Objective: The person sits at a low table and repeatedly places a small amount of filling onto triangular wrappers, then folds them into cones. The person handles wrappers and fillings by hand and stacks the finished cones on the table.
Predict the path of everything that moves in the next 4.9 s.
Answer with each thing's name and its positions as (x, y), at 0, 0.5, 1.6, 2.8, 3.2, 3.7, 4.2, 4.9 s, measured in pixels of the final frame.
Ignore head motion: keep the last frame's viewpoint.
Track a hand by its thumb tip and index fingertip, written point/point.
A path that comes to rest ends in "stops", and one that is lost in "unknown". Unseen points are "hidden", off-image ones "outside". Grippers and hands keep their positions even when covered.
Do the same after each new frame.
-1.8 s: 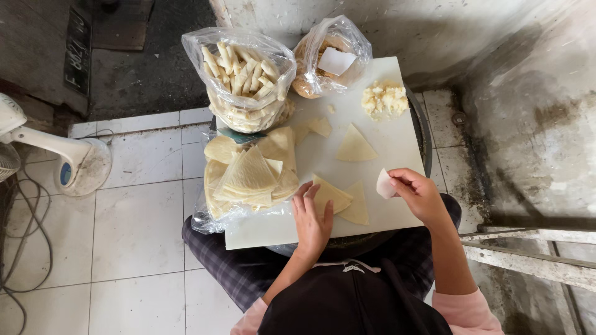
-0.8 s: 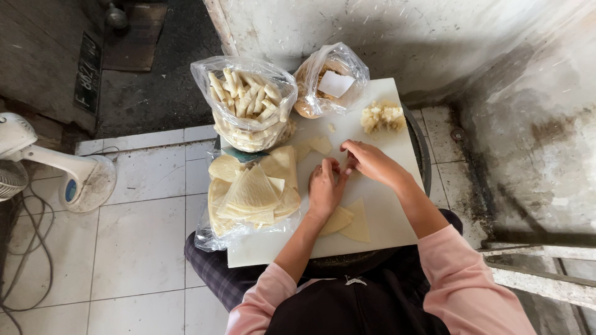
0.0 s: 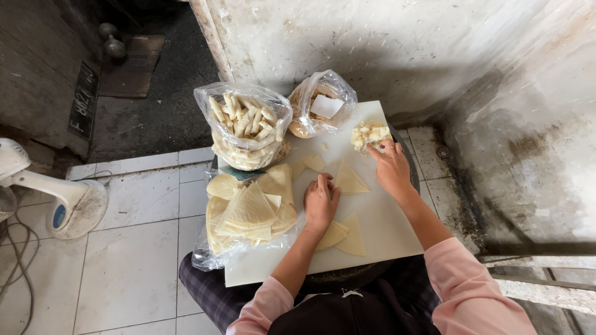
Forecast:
white paper scoop: (326, 106) (326, 106) (326, 106) (321, 105) (324, 104) (345, 117) (364, 173) (350, 177)
right hand: (384, 164)/(369, 148) (381, 160)/(364, 150) (367, 177)/(341, 168) (331, 104)/(341, 101) (333, 103)/(340, 99) (358, 121)/(364, 116) (374, 166)/(373, 161) (356, 178)/(350, 172)

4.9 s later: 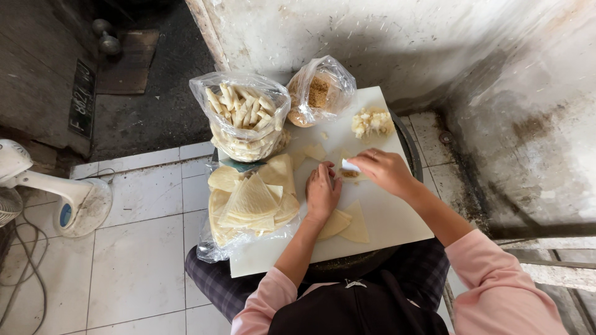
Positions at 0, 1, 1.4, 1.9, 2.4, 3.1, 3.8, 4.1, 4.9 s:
white paper scoop: (351, 165) (320, 92) stops
right hand: (357, 166)/(351, 160) (357, 158)/(354, 144) (360, 185)/(360, 164) (355, 184)/(353, 163) (355, 169)/(356, 158) (375, 199)/(361, 171) (368, 189)/(366, 159) (347, 167)/(353, 144) (355, 175)/(362, 161)

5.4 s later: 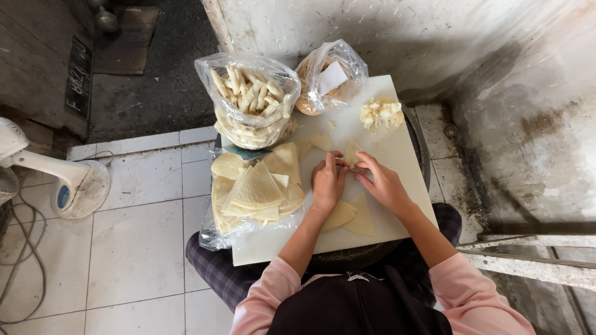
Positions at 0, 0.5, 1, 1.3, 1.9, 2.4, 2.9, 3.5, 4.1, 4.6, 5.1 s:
triangular pastry wrapper: (351, 158) (346, 158) (353, 152) (353, 153) (350, 151) (351, 144) (346, 133) hidden hidden hidden hidden
triangular pastry wrapper: (341, 214) (341, 214) (341, 214) (341, 214) (341, 214) (341, 214) (341, 214) (341, 214) (335, 198) (348, 181) (349, 167)
left hand: (345, 167)/(340, 157) (351, 166)/(341, 151) (350, 159)/(347, 155) (348, 161)/(346, 161) (343, 152)/(336, 143) (331, 217)/(323, 206) (330, 226)/(323, 218) (305, 228)/(299, 223) (321, 222)/(314, 218) (323, 223)/(318, 218) (327, 221)/(320, 214)
right hand: (358, 176)/(360, 152) (357, 164)/(350, 147) (358, 159)/(360, 153) (362, 162)/(361, 159) (365, 171)/(358, 156) (370, 157)/(355, 141) (354, 140)/(358, 127) (319, 195)/(316, 189) (343, 192)/(336, 193) (356, 177)/(352, 171) (356, 185)/(355, 174)

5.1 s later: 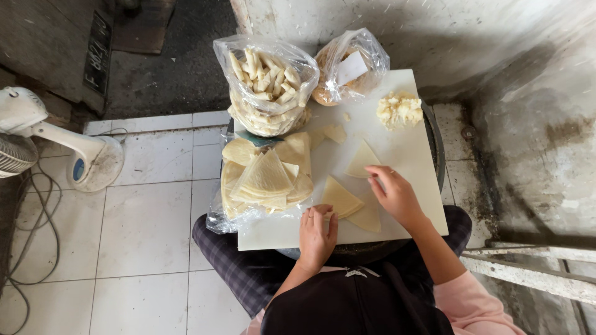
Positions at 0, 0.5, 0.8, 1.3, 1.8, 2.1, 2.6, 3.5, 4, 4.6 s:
triangular pastry wrapper: (368, 218) (382, 206) (405, 209) stops
triangular pastry wrapper: (340, 198) (340, 198) (340, 198) (340, 198) (339, 200) (344, 195) (343, 197) (382, 204) stops
triangular pastry wrapper: hidden hidden hidden hidden hidden hidden hidden (336, 196) (331, 196) (379, 189)
left hand: (336, 214)/(329, 207) (341, 215)/(333, 200) (341, 212)/(337, 209) (334, 212)/(330, 208) (327, 205)/(319, 196) (330, 208)/(319, 196) (329, 207)/(319, 196) (310, 214)/(305, 211) (305, 225)/(294, 221) (334, 217)/(319, 204)
right hand: (369, 180)/(368, 169) (381, 199)/(383, 189) (402, 199)/(408, 175) (347, 207)/(344, 201) (347, 201)/(345, 202) (352, 199)/(354, 197) (354, 201)/(348, 192) (345, 208)/(348, 200) (340, 210)/(342, 203) (392, 188)/(386, 176)

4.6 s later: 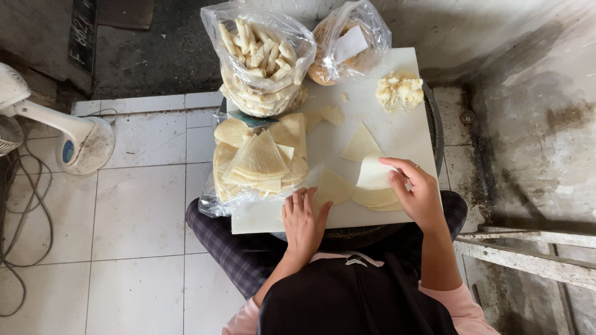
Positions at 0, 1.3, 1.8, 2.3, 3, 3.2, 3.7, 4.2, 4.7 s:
triangular pastry wrapper: (333, 188) (343, 189) (379, 188) stops
stack of triangular wrappers: (260, 157) (260, 157) (260, 157) (260, 157) (253, 158) (249, 159) (289, 122) (273, 144) (270, 145)
left hand: (329, 203)/(314, 189) (316, 204)/(306, 186) (293, 215)/(284, 213) (325, 196)/(315, 177) (325, 203)/(316, 185) (326, 205)/(320, 189) (325, 202)/(322, 195) (258, 191)/(242, 187) (254, 156)/(246, 150)
right hand: (389, 173)/(383, 160) (349, 180)/(347, 176) (385, 175)/(395, 166) (390, 185)/(396, 167) (266, 182)/(261, 162) (259, 173)/(256, 157) (308, 121)/(298, 121) (292, 131)/(281, 127) (288, 142)/(280, 132)

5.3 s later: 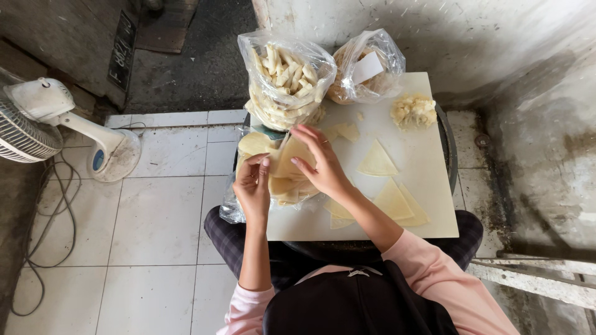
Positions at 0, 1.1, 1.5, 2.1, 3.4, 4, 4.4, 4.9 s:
triangular pastry wrapper: (277, 154) (294, 173) (338, 199) (388, 189) (379, 170) stops
left hand: (266, 161)/(267, 156) (286, 172)/(277, 151) (333, 190)/(326, 169) (357, 192)/(360, 182) (374, 163)/(370, 159) (368, 162)/(362, 161) (368, 164)/(361, 157) (372, 161)/(363, 153)
right hand: (291, 163)/(293, 133) (355, 168)/(349, 163) (351, 190)/(351, 175) (389, 180)/(385, 169) (384, 167)/(383, 165) (381, 162)/(386, 164) (382, 164)/(389, 163) (383, 163)/(389, 154)

